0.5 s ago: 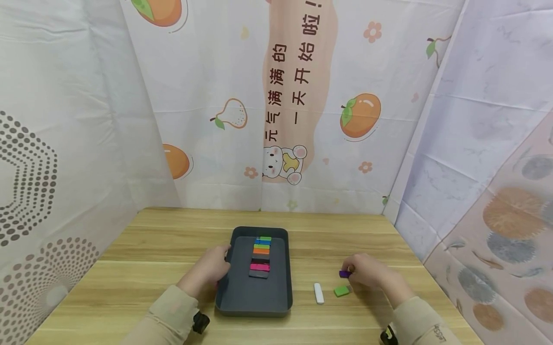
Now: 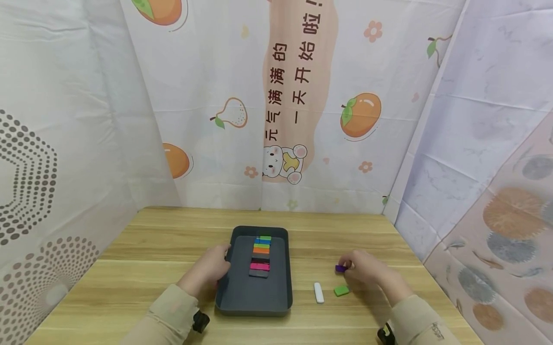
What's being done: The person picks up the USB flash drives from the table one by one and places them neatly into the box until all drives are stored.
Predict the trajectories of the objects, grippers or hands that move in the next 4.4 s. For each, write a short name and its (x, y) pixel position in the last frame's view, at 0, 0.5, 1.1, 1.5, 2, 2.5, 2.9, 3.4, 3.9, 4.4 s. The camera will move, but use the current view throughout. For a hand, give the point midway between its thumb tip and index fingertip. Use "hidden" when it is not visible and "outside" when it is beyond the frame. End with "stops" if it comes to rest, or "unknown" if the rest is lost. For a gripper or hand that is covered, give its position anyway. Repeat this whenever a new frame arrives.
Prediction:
purple USB flash drive: (341, 268) (334, 257) (324, 249) (317, 246) (305, 244) (295, 245) (287, 245) (276, 250) (267, 258) (262, 264)
right hand: (342, 274) (334, 263) (323, 254) (315, 251) (302, 250) (292, 250) (285, 252) (274, 256) (266, 263) (260, 270)

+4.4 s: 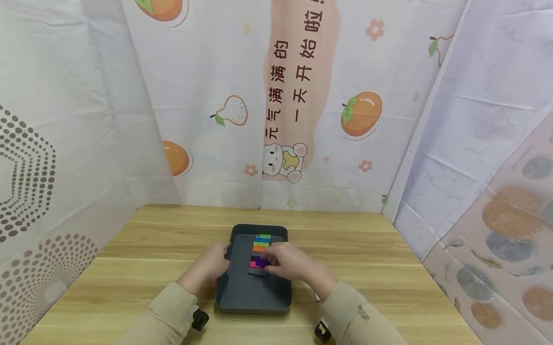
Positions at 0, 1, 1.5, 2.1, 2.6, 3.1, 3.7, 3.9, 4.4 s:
purple USB flash drive: (262, 263) (255, 275) stops
right hand: (260, 269) (254, 282) (253, 282) (252, 283) (253, 283) (256, 272) (274, 250) (286, 243) (311, 238)

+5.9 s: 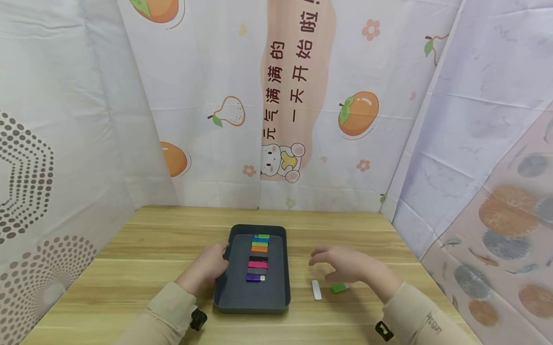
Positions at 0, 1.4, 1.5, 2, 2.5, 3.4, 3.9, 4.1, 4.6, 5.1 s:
white USB flash drive: (316, 289) (317, 291) (317, 291) (318, 290) (317, 288) (318, 272) (317, 255) (317, 248) (321, 236) (320, 234)
right hand: (318, 276) (313, 298) (313, 298) (316, 298) (316, 294) (315, 278) (314, 260) (315, 253) (318, 240) (318, 239)

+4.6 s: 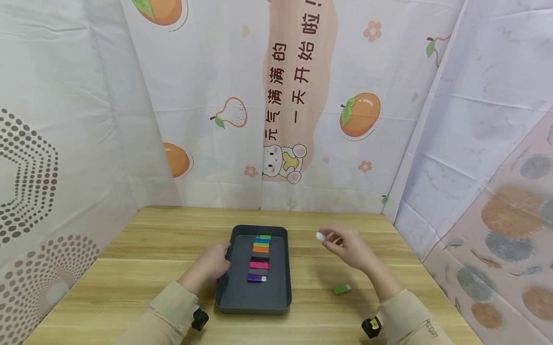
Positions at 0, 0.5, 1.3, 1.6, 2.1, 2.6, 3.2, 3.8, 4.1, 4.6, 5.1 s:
white USB flash drive: (322, 237) (322, 235) (300, 239) (290, 242) (274, 251) (263, 261) (257, 273) (254, 281) stops
right hand: (320, 241) (319, 240) (297, 245) (287, 248) (272, 257) (262, 267) (255, 278) (253, 286) stops

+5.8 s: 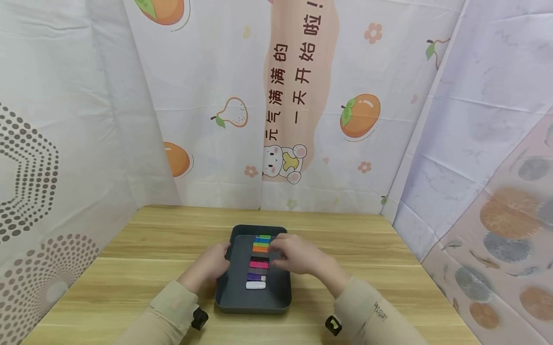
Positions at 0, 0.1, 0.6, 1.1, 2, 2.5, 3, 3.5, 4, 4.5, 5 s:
green USB flash drive: (340, 288) (340, 288) (340, 288) (340, 288) (340, 288) (340, 288) (340, 288) (339, 288) (335, 287) (333, 286) (331, 275)
right hand: (268, 262) (272, 258) (294, 245) (310, 247) (331, 269) (336, 286) (344, 295) (342, 295) (337, 294) (336, 293) (332, 280)

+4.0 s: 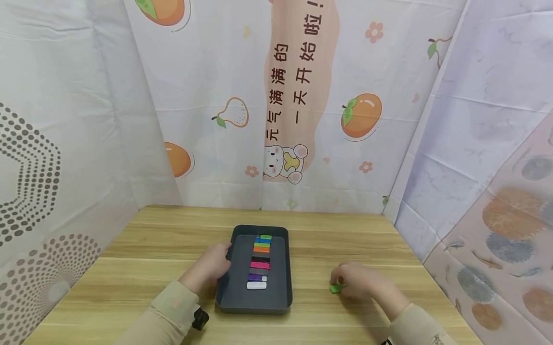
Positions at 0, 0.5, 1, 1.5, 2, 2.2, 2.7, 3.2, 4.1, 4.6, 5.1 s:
green USB flash drive: (336, 287) (334, 286) (331, 276) (334, 254) (335, 241) (336, 237) (327, 238) (305, 242) (265, 262) (256, 280) (253, 290)
right hand: (338, 294) (337, 293) (332, 280) (333, 262) (333, 247) (333, 244) (324, 244) (302, 248) (265, 269) (256, 286) (253, 296)

